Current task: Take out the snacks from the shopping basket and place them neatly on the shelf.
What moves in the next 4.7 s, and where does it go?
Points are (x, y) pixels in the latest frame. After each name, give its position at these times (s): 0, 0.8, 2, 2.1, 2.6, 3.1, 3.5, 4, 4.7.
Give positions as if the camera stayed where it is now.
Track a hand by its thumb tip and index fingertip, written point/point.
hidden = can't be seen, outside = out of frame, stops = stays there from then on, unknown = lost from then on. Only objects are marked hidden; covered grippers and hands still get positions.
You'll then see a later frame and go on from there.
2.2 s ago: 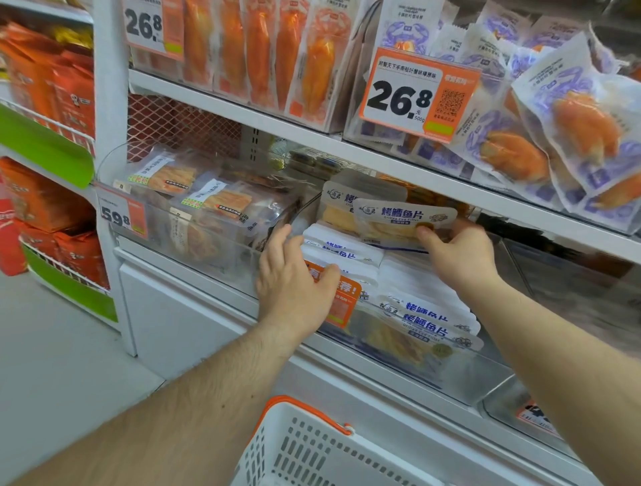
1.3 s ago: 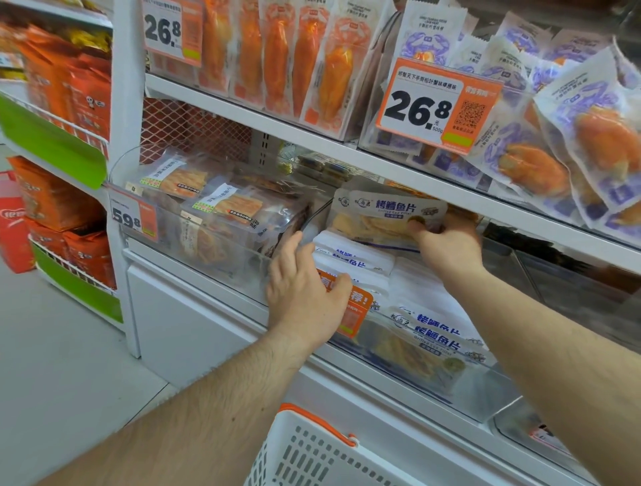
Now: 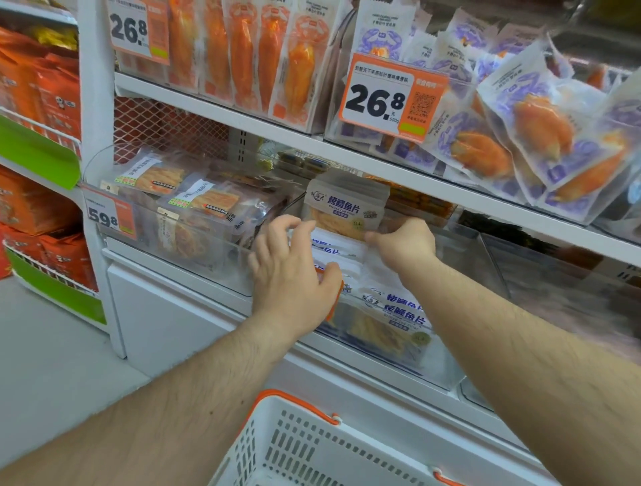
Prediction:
white and blue grilled cod snack packet: hidden outside outside outside (356, 418) (372, 326) (413, 235) (390, 225) (338, 214)
left hand: (332, 262)/(312, 224) outside (339, 446)/(338, 431) (337, 445)/(334, 425) (351, 395)/(353, 391) (344, 303)/(354, 299) (306, 246)/(302, 223) (311, 252)/(293, 226) (310, 251)/(293, 224)
right hand: (366, 228)/(376, 226) outside outside outside (367, 410)/(373, 386) (399, 341)/(401, 348) (435, 248)/(435, 249) (410, 227)/(412, 221) (350, 227)/(363, 229)

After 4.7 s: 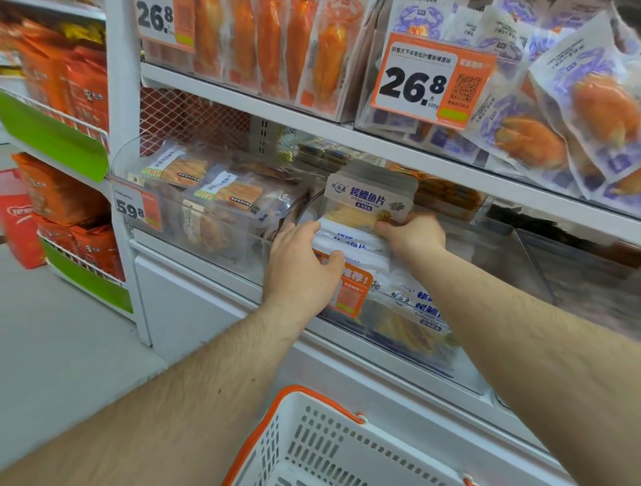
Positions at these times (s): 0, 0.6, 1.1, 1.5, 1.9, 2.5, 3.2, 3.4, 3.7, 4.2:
white and blue grilled cod snack packet: outside outside outside outside outside outside (388, 370) (394, 334) (405, 287) (423, 216)
left hand: (336, 245)/(317, 217) (368, 261)/(368, 232) (369, 457)/(371, 453) outside unknown
right hand: (375, 220)/(388, 223) (397, 220)/(406, 228) (402, 412)/(400, 420) outside outside outside (425, 393)/(423, 385) (424, 358)/(421, 351) (435, 308)/(435, 308) (445, 222)/(447, 215)

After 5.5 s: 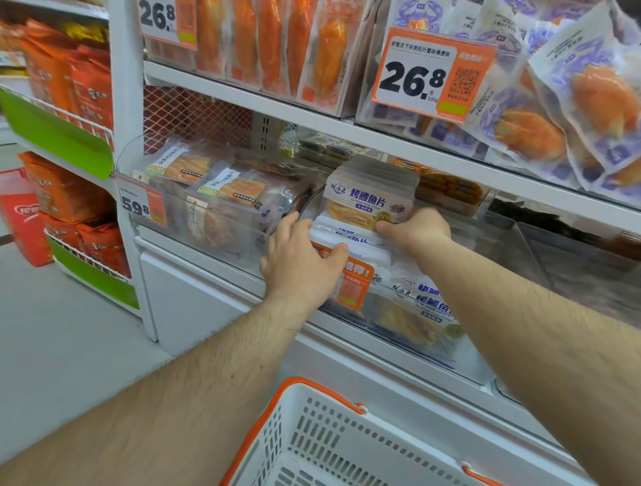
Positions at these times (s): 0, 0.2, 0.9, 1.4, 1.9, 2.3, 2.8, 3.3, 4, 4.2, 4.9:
white and blue grilled cod snack packet: outside outside outside outside outside outside outside (416, 347) (444, 220) (431, 216) (373, 211)
left hand: (344, 240)/(311, 218) (373, 248)/(343, 210) (363, 478)/(355, 477) outside outside outside/(361, 484) (383, 444)/(373, 420) (373, 306)/(387, 288) (347, 240)/(302, 209) (342, 244)/(289, 213) (341, 244)/(289, 215)
right hand: (376, 221)/(396, 225) (398, 224)/(409, 230) outside outside outside outside (374, 443)/(381, 401) (430, 351)/(430, 336) (455, 222)/(461, 216) (440, 221)/(447, 209) (385, 215)/(394, 210)

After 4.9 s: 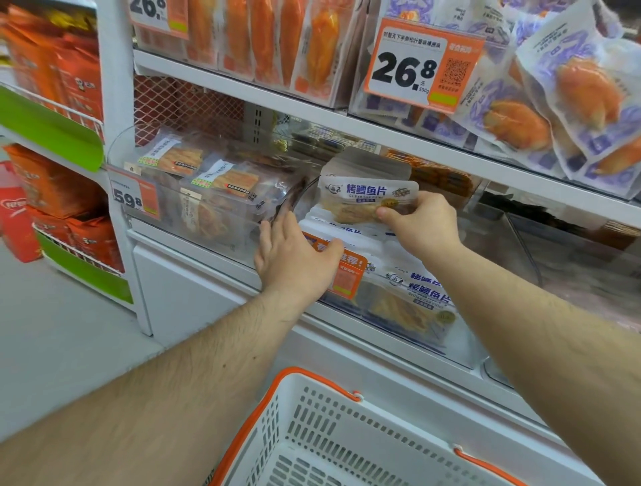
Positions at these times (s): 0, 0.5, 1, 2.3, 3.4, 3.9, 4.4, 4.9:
white and blue grilled cod snack packet: (366, 200) (353, 198) (354, 203) hidden (349, 202) stops
white and blue grilled cod snack packet: hidden hidden hidden outside (367, 441) (402, 337) (420, 281) (416, 205)
left hand: (334, 234)/(283, 206) (335, 234)/(282, 204) (330, 228)/(286, 198) outside/(334, 476) (378, 420)/(370, 424) (370, 334)/(378, 311) (382, 271)/(381, 255) (353, 251)/(305, 207)
right hand: (377, 205)/(386, 200) (354, 207)/(378, 217) (359, 219)/(390, 225) outside outside/(371, 370) (435, 346)/(464, 327) (442, 291)/(442, 290) (431, 208)/(435, 204)

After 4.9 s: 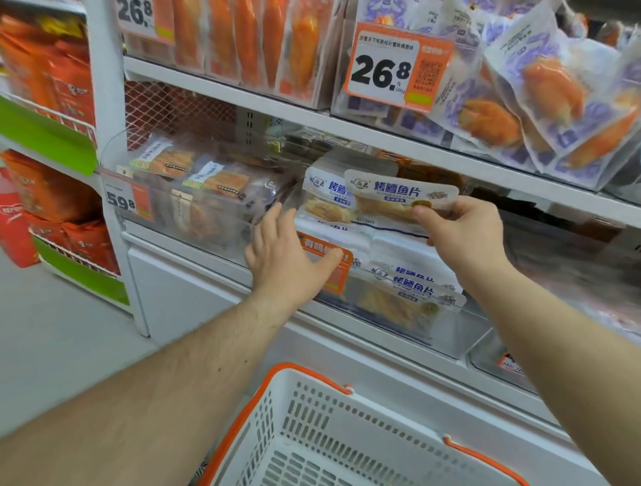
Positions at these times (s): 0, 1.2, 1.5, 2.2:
white and blue grilled cod snack packet: (398, 200) (335, 203) stops
right hand: (412, 203)/(415, 199) (343, 208)/(360, 223) (345, 208)/(367, 222) (348, 217)/(367, 226)

